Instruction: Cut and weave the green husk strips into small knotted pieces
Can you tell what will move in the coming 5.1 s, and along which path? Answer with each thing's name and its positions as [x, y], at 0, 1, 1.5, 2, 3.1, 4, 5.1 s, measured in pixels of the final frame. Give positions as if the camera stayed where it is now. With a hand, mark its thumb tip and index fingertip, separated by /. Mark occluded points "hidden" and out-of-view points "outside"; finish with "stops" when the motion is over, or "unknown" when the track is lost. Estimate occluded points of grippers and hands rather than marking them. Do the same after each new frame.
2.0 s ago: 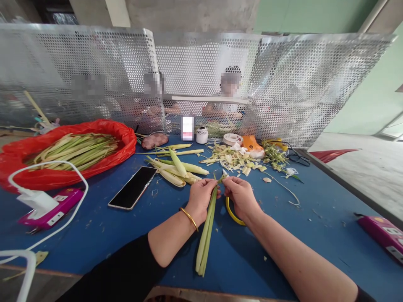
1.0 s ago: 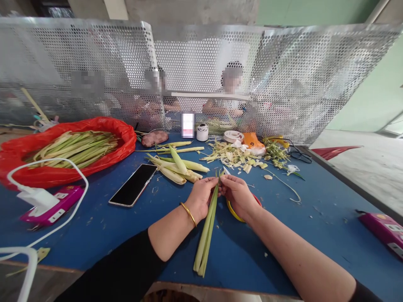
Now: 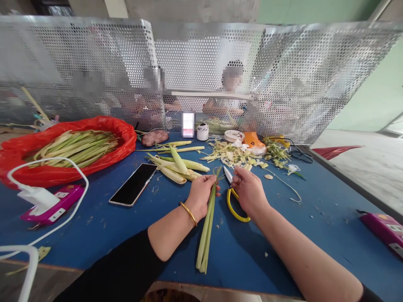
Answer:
bunch of green husk strips: [209, 221] [209, 219] [209, 220] [210, 221] [210, 222] [209, 219] [209, 204]
left hand: [218, 175]/[216, 180] [226, 179]/[221, 183] [221, 179]/[219, 180] [225, 181]/[222, 183] [220, 180]/[220, 183] stops
right hand: [235, 165]/[238, 170] [221, 177]/[226, 183] [219, 177]/[224, 184] [221, 174]/[225, 182] [223, 170]/[222, 180] [217, 176]/[221, 183] [216, 172]/[218, 181]

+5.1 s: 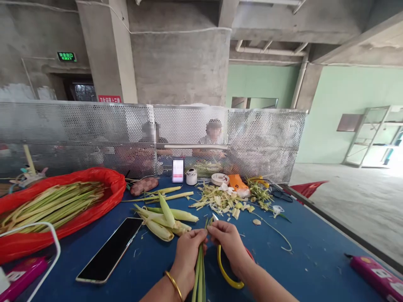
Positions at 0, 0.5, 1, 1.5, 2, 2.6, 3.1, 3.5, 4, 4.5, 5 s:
bunch of green husk strips: [201, 267] [204, 265] [206, 266] [202, 274] [203, 285] [204, 279] [206, 275] [212, 268] [222, 255] [203, 219] [212, 224]
left hand: [210, 230]/[208, 236] [213, 231]/[211, 237] [216, 235]/[212, 241] [215, 234]/[211, 243] [217, 236]/[213, 240] [205, 224]/[202, 230] [206, 223]/[203, 231] [201, 217]/[202, 223] [210, 231]/[211, 228] [218, 235]/[218, 242] [217, 233]/[221, 242]
right hand: [205, 225]/[209, 235] [207, 225]/[214, 236] [206, 228]/[213, 238] [206, 228]/[213, 238] [210, 221]/[214, 234] [196, 243]/[204, 255] [197, 240]/[208, 252] [206, 227]/[212, 242] [208, 222]/[206, 240] [210, 226]/[212, 224] [210, 223]/[219, 229]

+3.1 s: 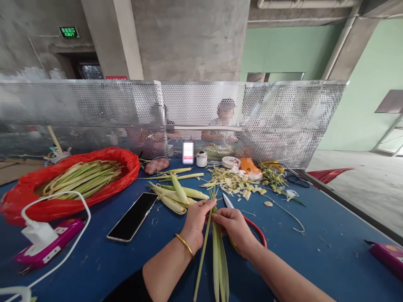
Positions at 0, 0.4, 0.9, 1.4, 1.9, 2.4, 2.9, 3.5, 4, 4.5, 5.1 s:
bunch of green husk strips: [217, 243] [222, 238] [233, 229] [214, 196] [222, 201] [227, 205] [230, 204] [236, 203] [236, 203] [228, 199] [217, 217]
left hand: [217, 200]/[214, 206] [212, 194]/[213, 200] [221, 207]/[222, 204] [228, 211]/[228, 217] [228, 209]/[231, 217] [232, 213]/[232, 222] [228, 211]/[232, 220] [231, 213]/[235, 223] [228, 211]/[233, 220] [224, 208]/[230, 216] [216, 201]/[221, 205]
right hand: [209, 214]/[218, 225] [217, 204]/[222, 217] [219, 198]/[217, 215] [221, 202]/[223, 201] [221, 200]/[230, 205] [230, 193]/[234, 197] [235, 189]/[236, 191] [248, 183]/[247, 185] [246, 183]/[252, 188] [245, 183]/[252, 190] [227, 252]/[224, 249]

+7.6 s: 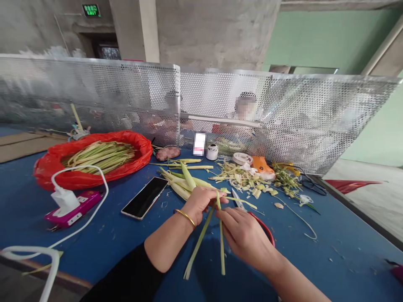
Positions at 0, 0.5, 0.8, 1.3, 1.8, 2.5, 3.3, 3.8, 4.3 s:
bunch of green husk strips: [216, 210] [220, 210] [219, 215] [218, 213] [220, 213] [237, 201] [237, 196] [231, 196] [230, 197]
left hand: [226, 193]/[225, 195] [223, 191]/[225, 191] [220, 190]/[224, 189] [232, 197]/[232, 198] [236, 199]/[233, 200] [236, 198]/[231, 202] [239, 201]/[236, 202] [235, 194]/[232, 196] [234, 205]/[233, 208]
right hand: [224, 221]/[216, 222] [223, 213]/[219, 215] [223, 213]/[219, 210] [226, 212]/[220, 210] [225, 214]/[219, 213] [236, 198]/[233, 203] [239, 193]/[238, 200] [237, 191]/[243, 211] [236, 200]/[236, 203]

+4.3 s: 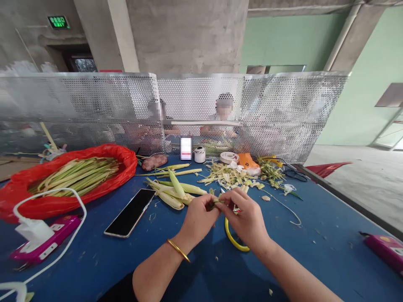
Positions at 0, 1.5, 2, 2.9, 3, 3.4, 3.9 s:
bunch of green husk strips: [215, 200] [222, 211] [230, 205] [228, 206] [225, 205] [230, 207] [232, 211]
left hand: [220, 207]/[220, 211] [218, 197]/[215, 203] [228, 213]/[227, 215] [223, 200]/[220, 197] [218, 195]/[216, 193] [217, 193]/[214, 192] [226, 202]/[223, 204]
right hand: [220, 202]/[221, 204] [225, 215]/[217, 214] [231, 200]/[238, 213] [229, 201]/[230, 199] [230, 204]/[229, 193] [232, 210]/[226, 204] [257, 187]/[240, 188]

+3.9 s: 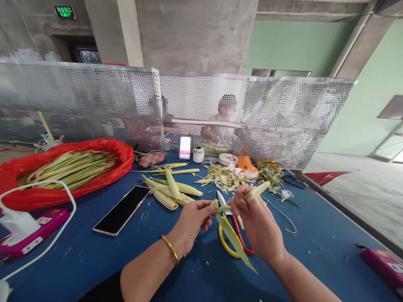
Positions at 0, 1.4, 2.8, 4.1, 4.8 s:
bunch of green husk strips: [227, 216] [223, 215] [228, 223] [221, 223] [220, 223]
left hand: [220, 205]/[218, 207] [218, 203]/[215, 201] [227, 214]/[226, 216] [219, 223]/[213, 228] [226, 228]/[220, 237]
right hand: [254, 193]/[236, 193] [229, 203]/[225, 210] [231, 200]/[229, 205] [210, 183]/[214, 189] [210, 180]/[213, 187]

